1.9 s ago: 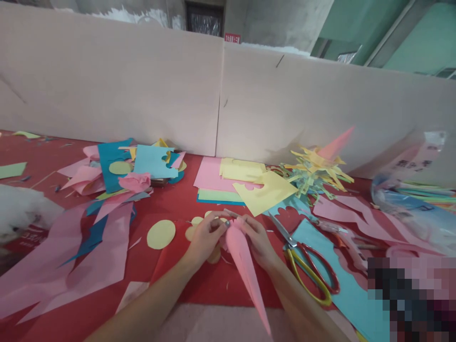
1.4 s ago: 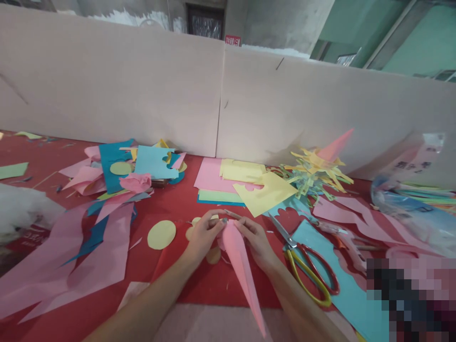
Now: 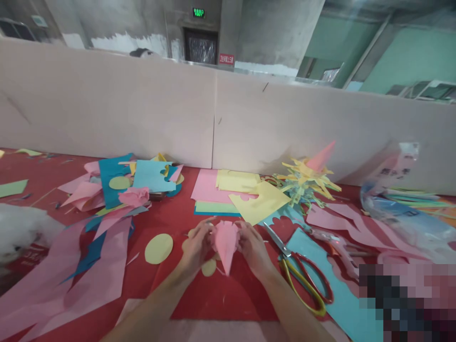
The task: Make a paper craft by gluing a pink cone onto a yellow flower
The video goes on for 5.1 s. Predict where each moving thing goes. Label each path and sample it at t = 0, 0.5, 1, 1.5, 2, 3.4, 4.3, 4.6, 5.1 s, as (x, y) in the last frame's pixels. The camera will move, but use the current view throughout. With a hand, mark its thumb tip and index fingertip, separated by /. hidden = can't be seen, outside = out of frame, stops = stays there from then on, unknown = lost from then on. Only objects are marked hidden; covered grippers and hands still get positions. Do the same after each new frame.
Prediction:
pink paper cone: (226, 243) (227, 288) (234, 279) (227, 271) (230, 264) (226, 253) (226, 258) stops
yellow paper flower: (202, 253) (202, 253) (202, 253) (202, 253) (200, 252) (253, 284) (226, 272) stops
left hand: (211, 224)/(214, 219) (215, 231)/(221, 224) (225, 237)/(222, 244) (220, 230)/(218, 235) (194, 236)/(191, 221) (208, 221)/(204, 224) (199, 260)/(212, 242) (219, 278)/(219, 248) (217, 280)/(220, 251)
right hand: (244, 225)/(238, 224) (238, 231)/(236, 228) (245, 231)/(240, 223) (217, 276)/(210, 247) (228, 280)/(235, 244) (245, 278)/(249, 253) (253, 287)/(251, 260) (243, 291)/(243, 261) (242, 290)/(239, 262)

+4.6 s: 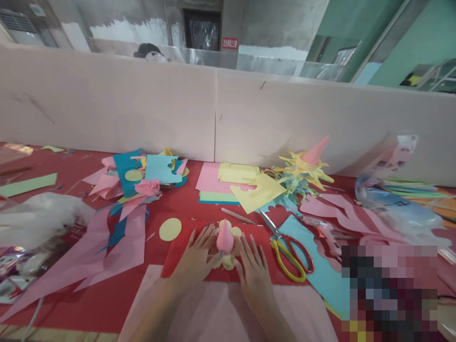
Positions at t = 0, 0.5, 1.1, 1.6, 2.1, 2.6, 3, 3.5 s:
pink paper cone: (225, 237) (225, 237) (225, 237) (226, 226) (227, 216) stops
yellow paper flower: (226, 248) (226, 249) (226, 248) (227, 237) (228, 226) stops
scissors with yellow and red handles: (281, 243) (281, 243) (281, 243) (281, 243) (281, 243) (281, 243) (281, 243) (273, 220)
red sheet: (224, 254) (224, 254) (223, 258) (227, 244) (228, 232) stops
left hand: (219, 252)/(219, 230) (217, 254)/(220, 232) (218, 255)/(220, 234) (220, 244)/(223, 229) (222, 233)/(224, 218) (208, 213)/(209, 200) (210, 208)/(214, 205) (213, 211)/(218, 209)
right hand: (238, 262)/(238, 240) (237, 262)/(235, 241) (233, 265)/(234, 242) (233, 254)/(236, 231) (241, 225)/(239, 214) (248, 214)/(243, 212) (258, 213)/(253, 210) (287, 225)/(283, 218)

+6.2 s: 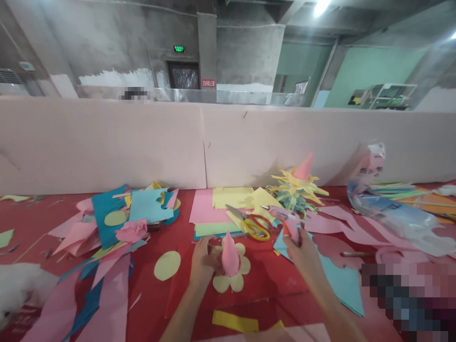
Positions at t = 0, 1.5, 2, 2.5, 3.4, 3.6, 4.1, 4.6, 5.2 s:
pink paper cone: (229, 255) (229, 255) (229, 255) (231, 242) (233, 242) (232, 242) (232, 237) (228, 232) (228, 232)
yellow paper flower: (230, 268) (230, 268) (230, 268) (231, 254) (233, 254) (232, 254) (233, 249) (230, 246) (230, 246)
red sheet: (229, 272) (229, 272) (229, 272) (231, 257) stops

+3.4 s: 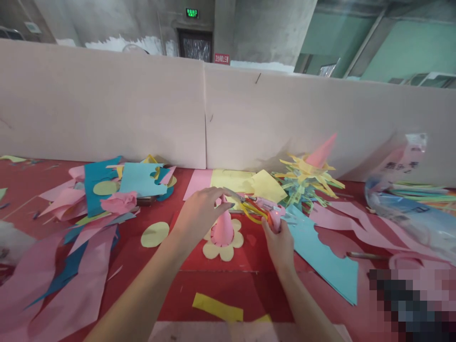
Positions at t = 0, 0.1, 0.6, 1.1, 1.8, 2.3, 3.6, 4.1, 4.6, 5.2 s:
pink paper cone: (223, 225) (222, 225) (223, 220) (221, 215) (221, 215) hidden hidden (220, 216) stops
yellow paper flower: (222, 238) (221, 238) (222, 233) (221, 229) (221, 229) hidden hidden (219, 223) stops
pink glue gun: (271, 210) (271, 210) (271, 210) (271, 210) (271, 213) (274, 221) (272, 221) (263, 229) (267, 228) (253, 232)
left hand: (227, 203)/(232, 199) (227, 202)/(232, 199) (228, 201)/(234, 196) (225, 194)/(220, 182) (221, 248)/(217, 243) unknown
right hand: (264, 219)/(276, 232) (264, 219)/(275, 232) (264, 219)/(274, 231) (264, 219)/(272, 230) (263, 223)/(271, 231) (267, 231)/(272, 237) (267, 236)/(275, 234) (266, 245)/(273, 234) (268, 245)/(273, 236) (256, 249)/(263, 235)

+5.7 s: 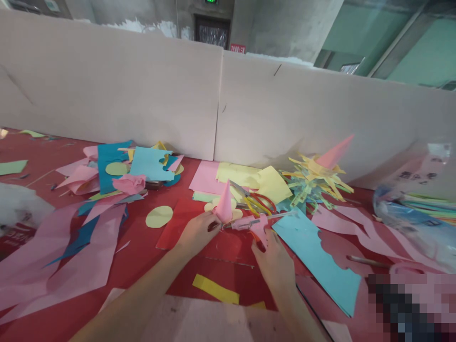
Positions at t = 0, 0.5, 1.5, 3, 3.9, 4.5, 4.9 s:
pink glue gun: (254, 225) (258, 225) (262, 222) (277, 221) stops
left hand: (218, 226)/(220, 229) (218, 226)/(220, 229) (218, 227)/(220, 230) (225, 233)/(229, 230) (236, 236)/(235, 221) (235, 239)/(234, 223) (226, 227)/(228, 223)
right hand: (258, 242)/(263, 231) (261, 240)/(267, 229) (266, 238)/(271, 228) (274, 235)/(283, 231) (276, 232)/(284, 231) (275, 233)/(283, 231) (276, 232)/(281, 235)

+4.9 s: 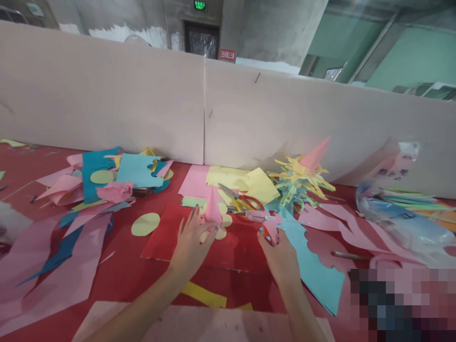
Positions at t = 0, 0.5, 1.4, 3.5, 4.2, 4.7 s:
left hand: (213, 231)/(216, 227) (219, 264)/(222, 248) (209, 188)/(213, 179) unknown

